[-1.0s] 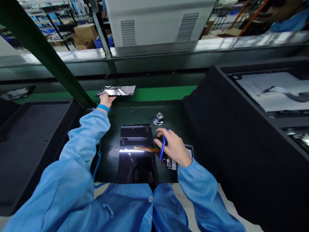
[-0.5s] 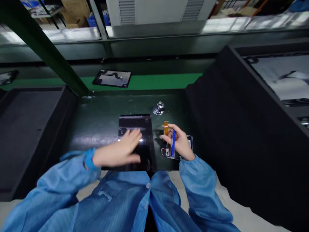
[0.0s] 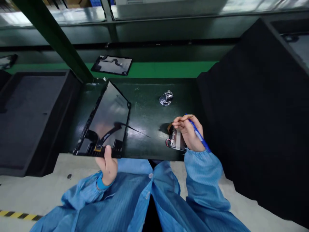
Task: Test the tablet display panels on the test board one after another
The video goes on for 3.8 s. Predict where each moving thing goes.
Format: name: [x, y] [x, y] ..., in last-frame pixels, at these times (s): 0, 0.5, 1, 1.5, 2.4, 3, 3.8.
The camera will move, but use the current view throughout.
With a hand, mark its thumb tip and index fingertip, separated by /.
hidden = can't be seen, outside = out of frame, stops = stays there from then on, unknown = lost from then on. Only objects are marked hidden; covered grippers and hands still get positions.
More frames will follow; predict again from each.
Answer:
tablet display panel: [105, 121] [144, 126] [146, 129] stops
blue marker pen: [199, 135] [186, 139] [182, 143] [179, 148] [179, 150] [171, 164] [165, 164]
test board with orange flex cable: [178, 139] [178, 139] [182, 137] [184, 137] [185, 137] [183, 143] [183, 143]
left hand: [111, 146]/[108, 135] [138, 153]/[142, 160] [152, 114]/[147, 124] [156, 131]/[153, 134] [156, 135]/[156, 139] [149, 129]/[149, 130] [140, 121]/[142, 116]
right hand: [183, 118]/[181, 120] [168, 125]/[165, 126] [164, 126]/[163, 133] [157, 134]/[160, 141] [155, 138]/[159, 142] [146, 145]/[152, 152] [146, 150]/[146, 151]

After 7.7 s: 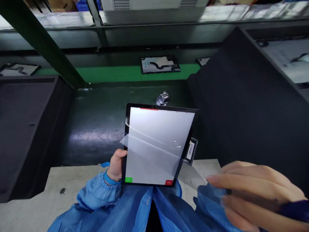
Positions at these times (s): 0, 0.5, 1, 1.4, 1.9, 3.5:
tablet display panel: [155, 146] [155, 145] [157, 145] [158, 145] [164, 141] [153, 132]
blue marker pen: [212, 144] [222, 140] [238, 132] [208, 112] [194, 111] [208, 108]
clear protective film: [160, 143] [162, 150] [165, 160] [121, 114] [122, 100] [157, 130]

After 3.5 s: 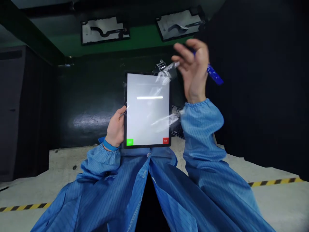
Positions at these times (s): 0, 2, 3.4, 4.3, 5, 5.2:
tablet display panel: [148, 110] [136, 110] [122, 112] [136, 114] [139, 117] [140, 119]
blue marker pen: [212, 73] [193, 130] [197, 126] [188, 149] [199, 113] [205, 96]
clear protective film: [152, 106] [136, 110] [122, 112] [136, 114] [139, 117] [142, 119]
left hand: [125, 107]/[139, 108] [115, 112]/[120, 111] [104, 118]/[94, 112] [116, 109]/[120, 108] [117, 117]/[124, 119] [116, 118]/[122, 118]
right hand: [199, 45]/[189, 42] [186, 115]/[183, 113] [194, 111]/[189, 110] [172, 129]/[169, 127] unknown

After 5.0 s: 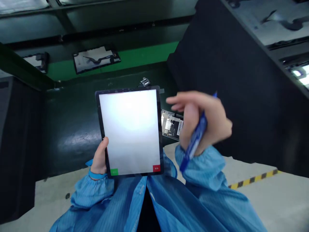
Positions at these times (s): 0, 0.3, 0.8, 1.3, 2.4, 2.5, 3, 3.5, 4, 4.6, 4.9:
tablet display panel: [130, 131] [131, 133] [129, 132] [128, 131] [109, 129] [109, 128] [129, 151] [125, 136] stops
blue marker pen: [180, 124] [181, 109] hidden hidden [184, 131] [184, 138] [180, 134] [176, 128] [160, 135] [159, 135] [164, 111]
test board with orange flex cable: [172, 125] [172, 125] [172, 125] [172, 125] [172, 125] [172, 125] [171, 126] [170, 128] [173, 124] [173, 123] [163, 127]
clear protective film: [130, 131] [132, 135] [137, 139] [137, 140] [114, 129] [114, 128] hidden hidden hidden hidden hidden
left hand: [108, 135]/[116, 135] [107, 137]/[114, 135] [101, 142]/[115, 141] [101, 137]/[115, 136] [91, 127]/[97, 123] [100, 131]/[100, 127] [109, 145]/[125, 138] [105, 128]/[120, 122] [139, 127]/[142, 128] [142, 128]/[137, 132] [126, 134]/[130, 123]

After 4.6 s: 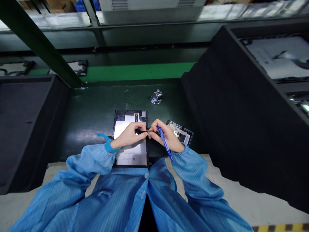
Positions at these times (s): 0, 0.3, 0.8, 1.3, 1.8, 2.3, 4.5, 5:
tablet display panel: [131, 139] [130, 139] [126, 136] [106, 105] [77, 60] stops
blue marker pen: [165, 142] [173, 122] [161, 107] [166, 106] [167, 107] [164, 107] [171, 109] [170, 110]
test board with orange flex cable: [180, 134] [170, 136] stops
black foam tray: [23, 128] [23, 128] [23, 128] [23, 128] [23, 128] outside outside outside
left hand: [150, 134]/[144, 136] [135, 135]/[140, 127] [114, 150]/[133, 143] [139, 52]/[134, 50] [121, 88]/[120, 83] [41, 142]/[33, 137] unknown
right hand: [149, 134]/[156, 132] [160, 111]/[162, 106] [158, 98]/[157, 87] [166, 95]/[165, 87] [163, 97]/[162, 89] [158, 101]/[157, 93] [163, 100]/[163, 93] unknown

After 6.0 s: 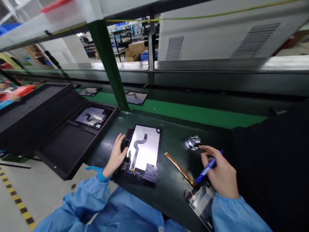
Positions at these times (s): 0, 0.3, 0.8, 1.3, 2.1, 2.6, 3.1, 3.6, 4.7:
tablet display panel stack: [143, 152] [144, 151] [147, 152] [162, 160] [160, 160] [162, 159] stops
blue marker pen: [208, 169] [206, 177] [202, 197] [174, 200] [220, 208] [220, 196] [199, 197] [197, 197] hidden
test board with orange flex cable: [203, 203] [203, 203] [203, 203] [203, 203] [203, 203] [198, 198] [201, 195] [205, 194] hidden
left hand: [129, 146]/[126, 135] [139, 149]/[141, 136] [134, 157]/[133, 142] [147, 165]/[147, 149] [154, 159]/[157, 149] [171, 145]/[169, 163] [177, 171]/[173, 173] [182, 176]/[174, 178] [180, 176]/[172, 180]
right hand: [202, 154]/[200, 146] [193, 162]/[193, 156] [190, 177]/[193, 169] [154, 172]/[160, 183] [203, 175]/[202, 171] [199, 172]/[211, 180] [180, 174]/[188, 180] [177, 175]/[187, 182] unknown

